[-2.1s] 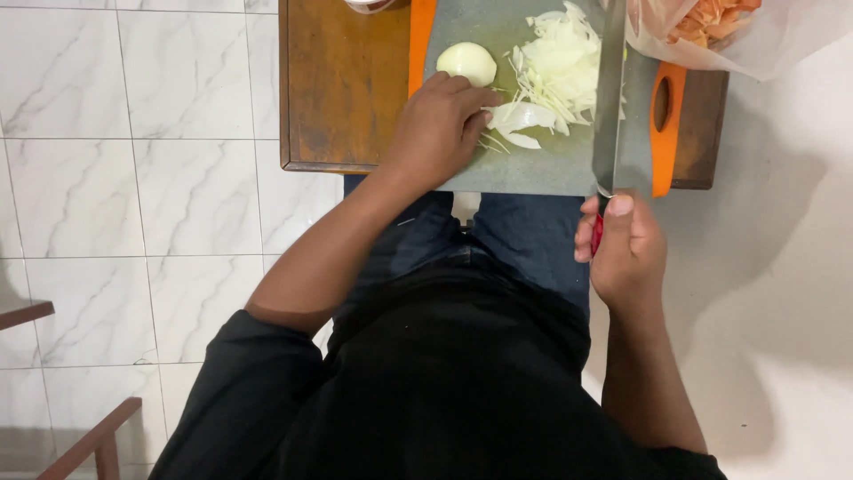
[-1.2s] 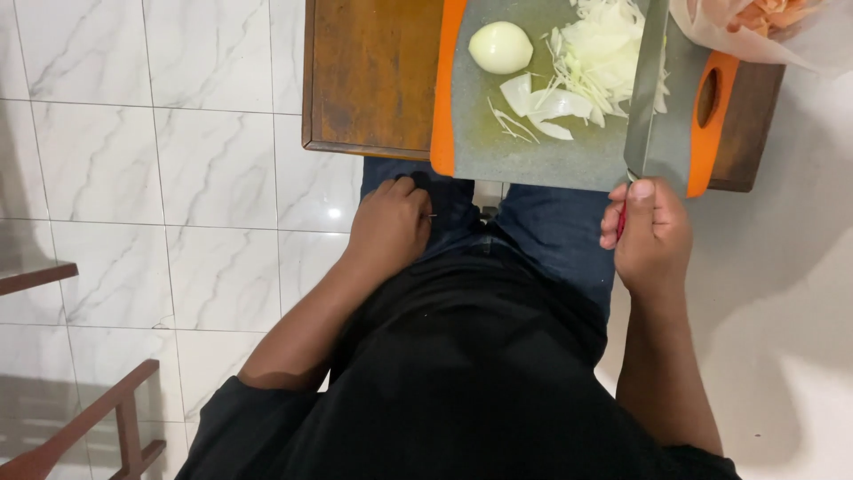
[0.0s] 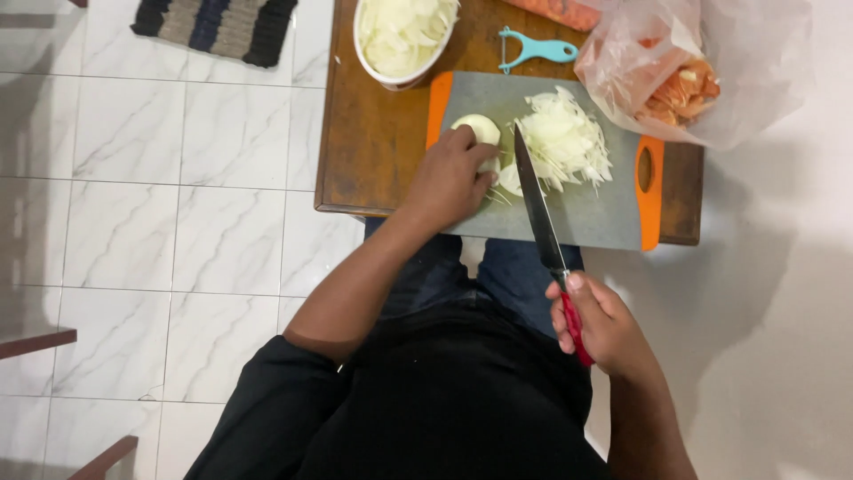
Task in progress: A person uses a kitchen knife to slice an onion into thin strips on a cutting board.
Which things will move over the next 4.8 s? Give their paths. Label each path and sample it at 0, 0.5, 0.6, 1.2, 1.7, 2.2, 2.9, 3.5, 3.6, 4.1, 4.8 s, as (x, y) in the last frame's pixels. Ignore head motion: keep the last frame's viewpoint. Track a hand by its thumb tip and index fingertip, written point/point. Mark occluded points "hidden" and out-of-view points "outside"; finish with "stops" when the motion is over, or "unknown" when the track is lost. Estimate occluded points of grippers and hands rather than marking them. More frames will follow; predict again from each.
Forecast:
kitchen knife with red handle: (544, 233) (513, 254) (522, 244) (564, 188) (544, 210) (479, 203) (481, 211) (502, 210) (496, 212) (472, 205) (483, 219)
small onion piece: (489, 165) (430, 172) (437, 182) (464, 184) (471, 185) hidden hidden (466, 183) (466, 183) hidden hidden
left hand: (491, 175)/(496, 154) (422, 170)/(425, 152) (436, 180)/(430, 164) (463, 187)/(454, 179) (470, 197)/(471, 189) (462, 202)/(465, 194) (460, 199)/(464, 193) (462, 199)/(467, 184) (463, 199)/(464, 186) (462, 199)/(460, 192) (460, 202)/(459, 193)
right hand: (577, 275)/(550, 296) (552, 274)/(542, 310) (560, 265)/(549, 297) (569, 252)/(547, 261) (555, 256)/(545, 263) (518, 241)/(526, 255) (518, 250)/(530, 265) (547, 249)/(570, 278) (541, 253)/(563, 280) (512, 245)/(533, 269) (527, 261)/(549, 283)

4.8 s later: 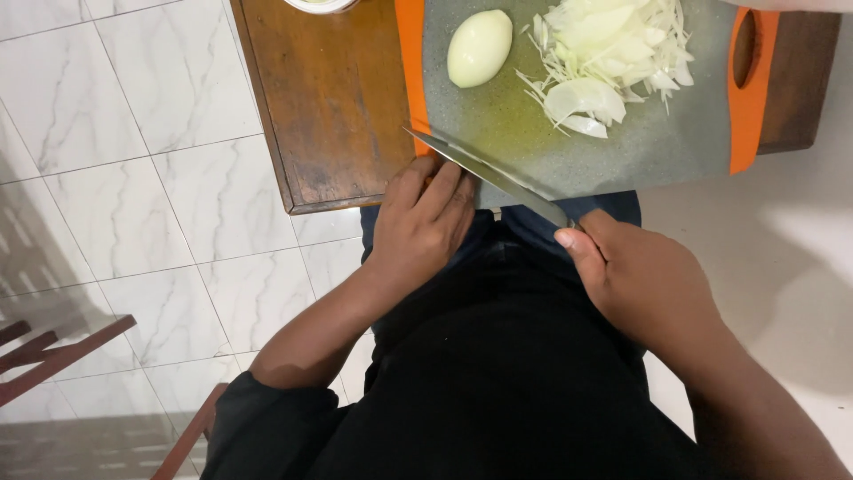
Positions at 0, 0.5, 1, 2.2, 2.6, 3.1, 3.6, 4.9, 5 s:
kitchen knife with red handle: (504, 184) (484, 170) (504, 183) (497, 180) (481, 174) (523, 177) (481, 175) (460, 167) (483, 181)
right hand: (570, 238)/(601, 259) (547, 221)/(582, 242) (578, 234)/(612, 257) (566, 235)/(601, 252) (543, 230)/(574, 245) (592, 231)/(621, 259) (544, 227)/(576, 247) (516, 220)/(548, 239) (549, 227)/(578, 248)

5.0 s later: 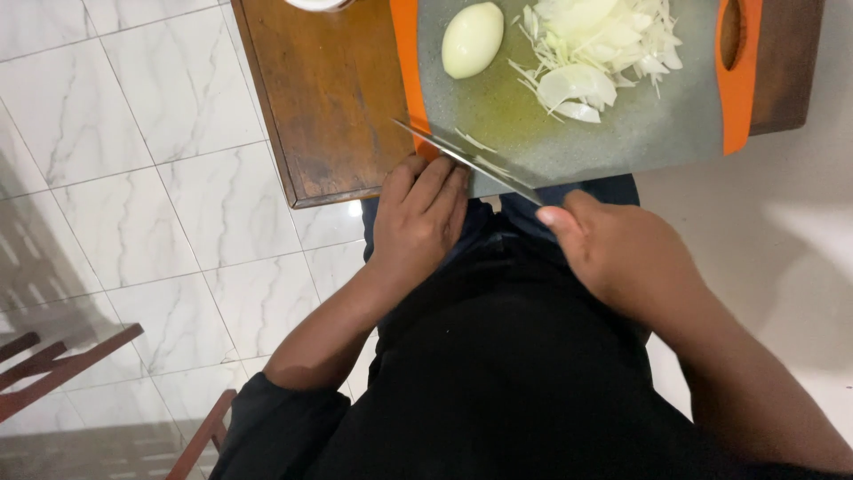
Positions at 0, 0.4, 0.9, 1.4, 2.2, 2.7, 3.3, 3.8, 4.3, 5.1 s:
kitchen knife with red handle: (482, 169) (494, 176) (462, 158) (491, 179) (510, 169) (458, 161) (477, 174) (510, 160) (446, 160) (456, 156)
left hand: (463, 176)/(467, 165) (466, 179)/(463, 175) (464, 174)/(457, 176) (470, 197)/(466, 178) (471, 196)/(466, 167) (470, 198)/(464, 178) (471, 194)/(464, 179) (473, 202)/(462, 176) (468, 203)/(458, 188) (477, 201)/(469, 174)
right hand: (548, 210)/(578, 232) (565, 223)/(600, 248) (523, 196)/(560, 225) (559, 227)/(596, 247) (578, 214)/(618, 248) (516, 208)/(549, 222) (544, 218)/(581, 242) (576, 208)/(614, 243) (506, 205)/(540, 224) (514, 198)/(552, 223)

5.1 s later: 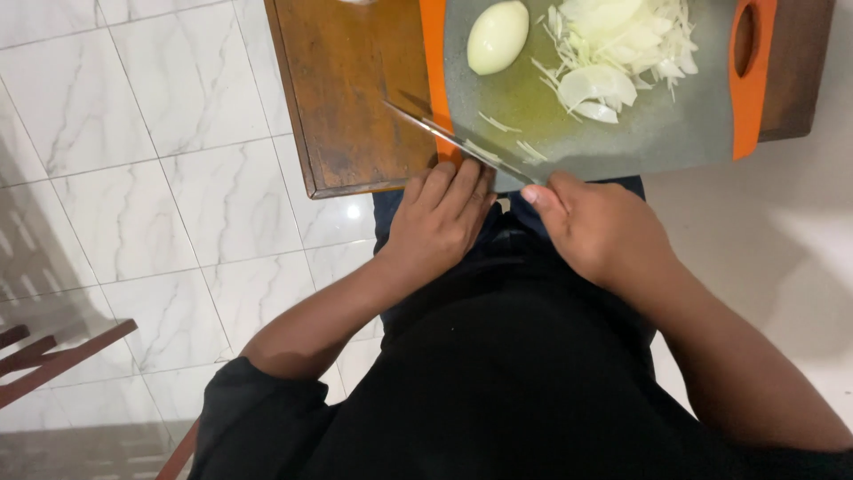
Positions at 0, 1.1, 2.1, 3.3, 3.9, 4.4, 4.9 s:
kitchen knife with red handle: (476, 151) (526, 174) (512, 165) (476, 156) (469, 156) stops
left hand: (497, 194)/(490, 167) (498, 193)/(489, 164) (496, 192)/(488, 168) (481, 196)/(486, 172) (481, 198)/(479, 188) (481, 195)/(480, 190) (483, 196)/(481, 180)
right hand: (532, 192)/(568, 219) (588, 212)/(630, 248) (581, 208)/(620, 241) (539, 199)/(574, 219) (520, 196)/(544, 210) (533, 196)/(565, 223) (529, 196)/(563, 223)

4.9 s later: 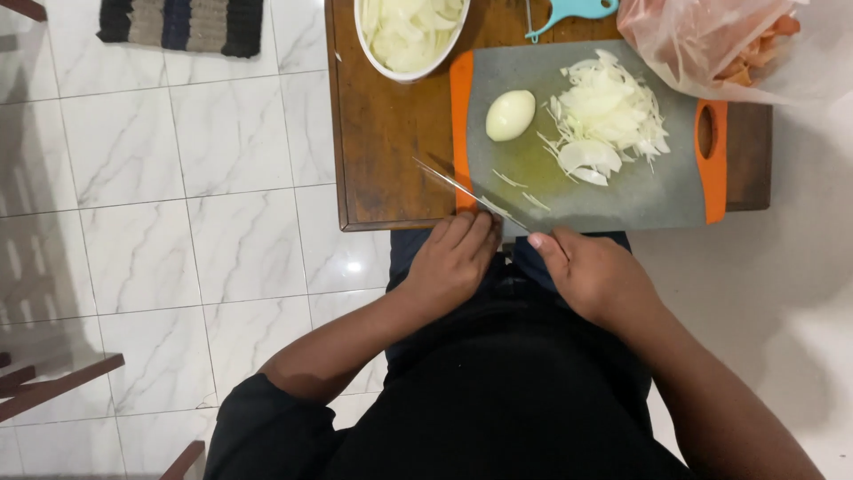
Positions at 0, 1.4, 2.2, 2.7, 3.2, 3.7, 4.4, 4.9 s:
kitchen knife with red handle: (485, 203) (503, 219) (497, 217) (523, 215) (486, 210) (577, 192) (583, 174) (700, 133)
left hand: (498, 235)/(497, 222) (502, 237)/(493, 218) (492, 264)/(492, 219) (481, 272)/(494, 218) (484, 277)/(493, 222) (540, 237)/(519, 194) (491, 223)/(498, 211) (573, 161)/(575, 153)
right hand: (536, 240)/(565, 267) (561, 253)/(593, 283) (557, 254)/(584, 280) (581, 252)/(617, 288) (546, 242)/(578, 274) (636, 229)/(644, 278) (643, 204)/(680, 245) (705, 216)/(665, 223)

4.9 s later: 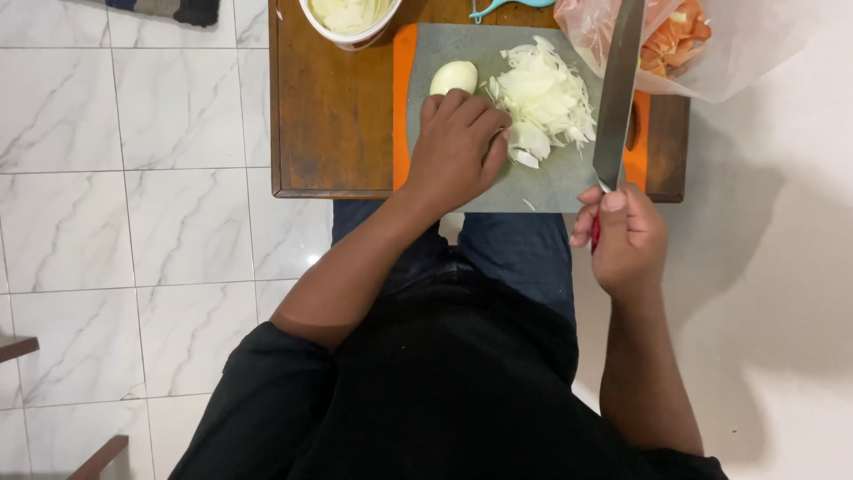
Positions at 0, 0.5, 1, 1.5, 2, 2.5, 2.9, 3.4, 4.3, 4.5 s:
kitchen knife with red handle: (614, 113) (615, 124) (567, 143) (550, 152) (538, 206) (558, 139) (538, 124) (540, 139) (502, 154) (509, 163)
curved onion layers: (528, 143) (513, 108) (492, 102) (415, 121) (379, 154) (423, 152) (443, 155) (457, 162) stops
left hand: (502, 134)/(504, 127) (530, 103)/(537, 99) (473, 102)/(475, 94) (413, 129)/(400, 103) (386, 158)/(379, 146) (431, 160)/(421, 139) (448, 163)/(446, 131) (459, 162)/(455, 121) (451, 180)/(463, 168) (443, 178)/(458, 168)
right hand: (616, 192)/(584, 200) (622, 191)/(596, 215) (596, 204)/(581, 234) (593, 183)/(627, 230) (588, 233)/(609, 268) (589, 188)/(567, 205) (562, 185)/(538, 212) (560, 201)/(536, 215) (539, 201)/(540, 204) (553, 219)/(548, 228)

